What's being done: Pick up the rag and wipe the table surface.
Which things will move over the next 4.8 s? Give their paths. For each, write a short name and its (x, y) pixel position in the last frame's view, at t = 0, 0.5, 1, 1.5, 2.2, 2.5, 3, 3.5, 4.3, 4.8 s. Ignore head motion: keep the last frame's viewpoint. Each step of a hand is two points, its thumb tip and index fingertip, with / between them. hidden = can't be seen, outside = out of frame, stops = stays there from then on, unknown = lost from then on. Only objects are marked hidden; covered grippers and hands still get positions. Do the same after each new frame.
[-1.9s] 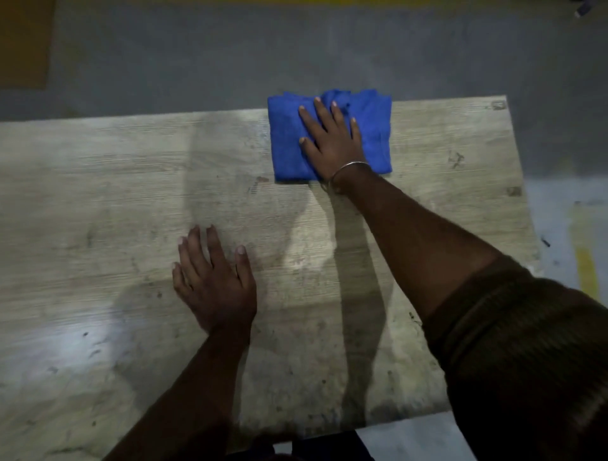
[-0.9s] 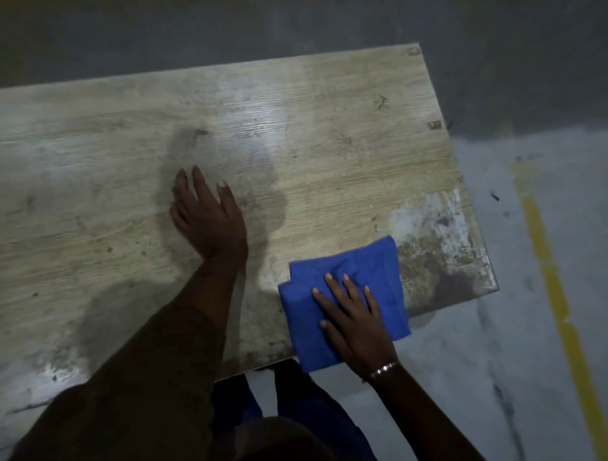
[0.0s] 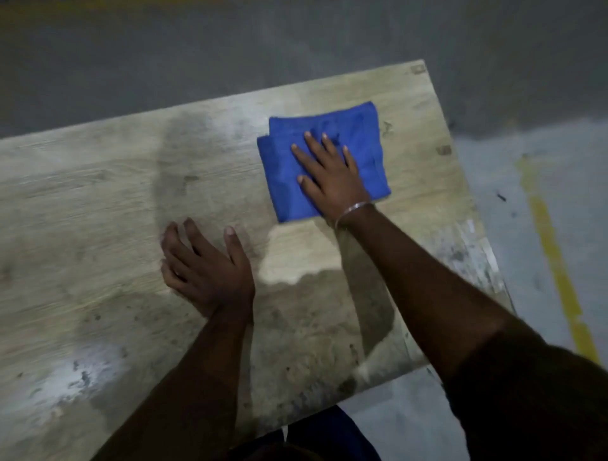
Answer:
blue cloth rag: (324, 163) (406, 347) (373, 132) (387, 117) (462, 270) (423, 144) (358, 107) (356, 124) (389, 233) (458, 257)
left hand: (223, 232)/(184, 227) (222, 234)/(183, 225) (222, 229)/(185, 224) (228, 232)/(194, 223) (272, 223)/(240, 215) (275, 222)/(242, 214) (273, 222)/(240, 212) (271, 225)/(239, 214) (275, 223)/(238, 218) (279, 222)/(239, 218)
right hand: (301, 179)/(297, 150) (388, 374)/(388, 340) (352, 142)/(349, 116) (368, 131)/(363, 105) (440, 281)/(439, 248) (408, 151)/(410, 123) (340, 124)/(330, 98) (337, 137)/(333, 108) (376, 249)/(370, 216) (432, 266)/(444, 235)

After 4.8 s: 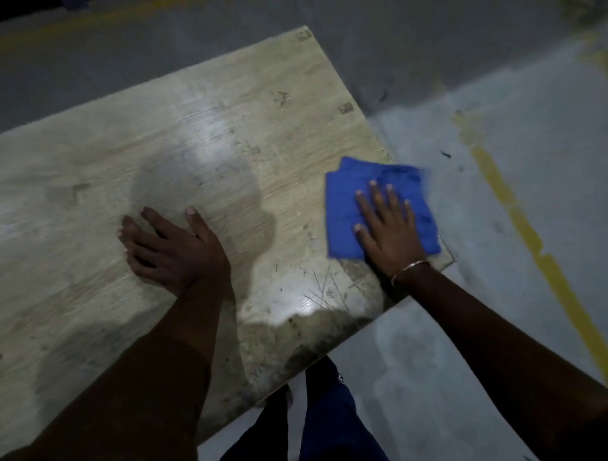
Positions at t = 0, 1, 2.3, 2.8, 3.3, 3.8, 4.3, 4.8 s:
blue cloth rag: (380, 209) (332, 296) (255, 177) (215, 110) (134, 155) (124, 155) (184, 264) (173, 228)
left hand: (184, 212)/(143, 217) (117, 288)/(79, 269) (118, 284)/(73, 266) (115, 281)/(75, 262) (117, 283)/(82, 263) (124, 285)/(81, 267) (101, 290)/(70, 272) (66, 323)/(69, 291)
right hand: (358, 224)/(364, 191) (312, 321)/(308, 284) (243, 205)/(234, 170) (209, 140)/(190, 110) (119, 188)/(102, 155) (105, 185)/(95, 150) (179, 292)/(161, 255) (146, 249)/(156, 208)

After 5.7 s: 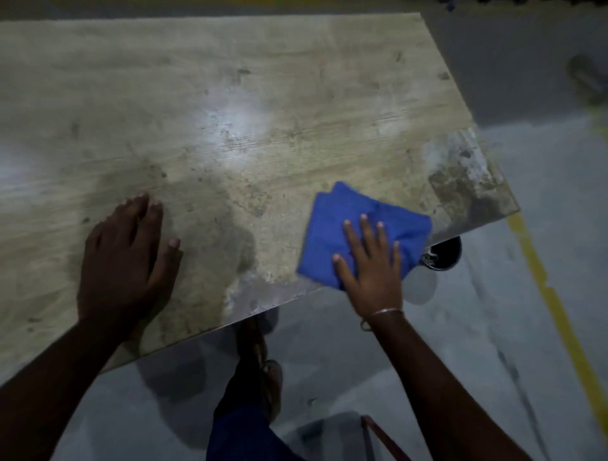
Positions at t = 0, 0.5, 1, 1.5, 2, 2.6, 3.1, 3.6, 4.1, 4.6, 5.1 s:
blue cloth rag: (361, 238) (314, 254) (280, 213) (306, 163) (315, 190) (258, 169) (215, 89) (241, 39) (215, 93) (66, 98) (91, 99)
left hand: (170, 240)/(152, 203) (171, 238)/(150, 202) (158, 232)/(128, 200) (158, 232)/(129, 199) (160, 232)/(128, 198) (160, 234)/(129, 199) (162, 236)/(132, 199) (164, 235)/(133, 201) (171, 240)/(133, 200) (100, 220)/(83, 193) outside
right hand: (338, 256)/(350, 224) (290, 275)/(299, 237) (252, 232)/(263, 196) (275, 170)/(291, 141) (289, 205)/(298, 171) (236, 192)/(238, 155) (189, 107)/(193, 75) (211, 44)/(224, 20) (191, 114)/(193, 83) (40, 128)/(39, 89) (59, 118)/(73, 81)

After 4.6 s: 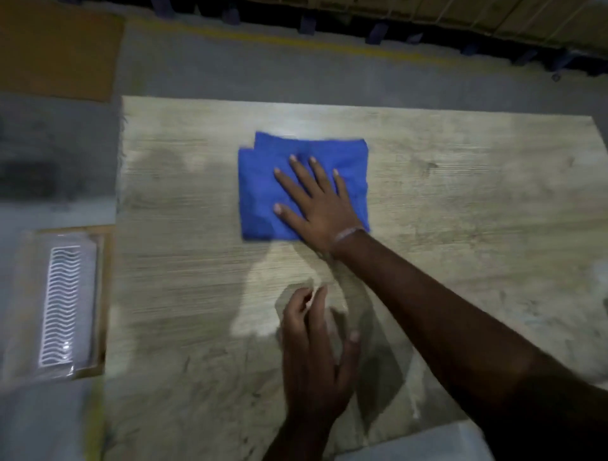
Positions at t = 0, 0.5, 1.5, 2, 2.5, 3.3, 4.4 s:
blue cloth rag: (303, 187) (320, 189) (408, 307) (386, 401) (316, 429) (323, 246) (243, 177)
left hand: (350, 327)/(323, 288) (229, 326)/(213, 291) (232, 329)/(207, 291) (112, 369)/(71, 356) (103, 374)/(94, 350) (115, 366)/(90, 347) (117, 365)/(105, 340)
right hand: (279, 211)/(281, 174) (292, 202)/(305, 168) (376, 320)/(391, 281) (358, 427)/(368, 376) outside/(291, 414) (295, 252)/(309, 218) (219, 194)/(229, 160)

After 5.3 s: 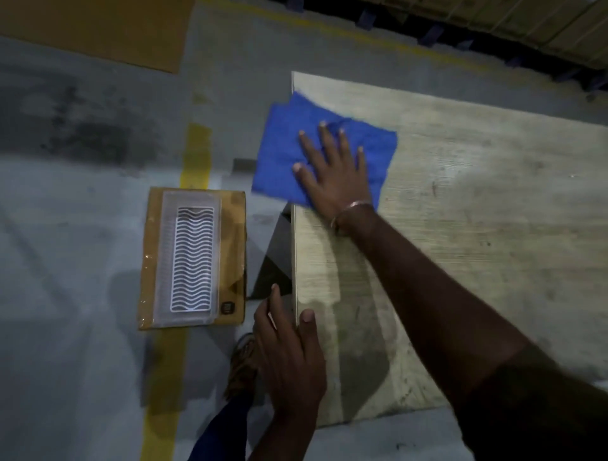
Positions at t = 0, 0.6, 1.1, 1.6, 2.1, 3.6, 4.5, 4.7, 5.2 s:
blue cloth rag: (324, 154) (326, 275) (357, 337) (429, 378) (483, 459) outside outside outside outside
left hand: (302, 306)/(279, 287) (261, 334)/(252, 307) (235, 405)/(251, 370) (247, 445)/(274, 415) outside outside outside unknown
right hand: (299, 166)/(308, 132) (302, 293)/(308, 252) (330, 358)/(340, 312) (391, 425)/(410, 368) (485, 453)/(488, 435) outside outside outside outside

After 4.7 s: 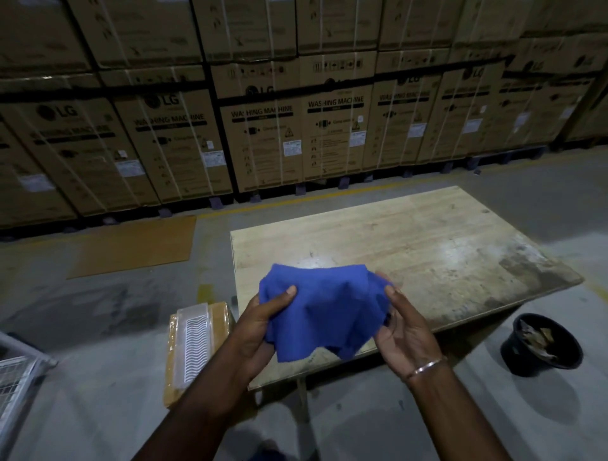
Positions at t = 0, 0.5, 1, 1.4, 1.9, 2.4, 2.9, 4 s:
blue cloth rag: (323, 310) (316, 356) (327, 262) (329, 288) (315, 341) (255, 358) (184, 359) (191, 329)
left hand: (295, 293)/(300, 283) (298, 331)/(299, 327) (296, 271)/(290, 254) (279, 267)/(289, 272) (288, 298)/(313, 286) (220, 354)/(242, 363) (183, 352)/(185, 353) (208, 346)/(201, 343)
right hand: (383, 288)/(370, 275) (347, 335)/(334, 336) (358, 269)/(362, 253) (399, 291)/(379, 278) (329, 337)/(340, 338) (248, 342)/(254, 350) (195, 347)/(194, 344) (191, 300)/(192, 303)

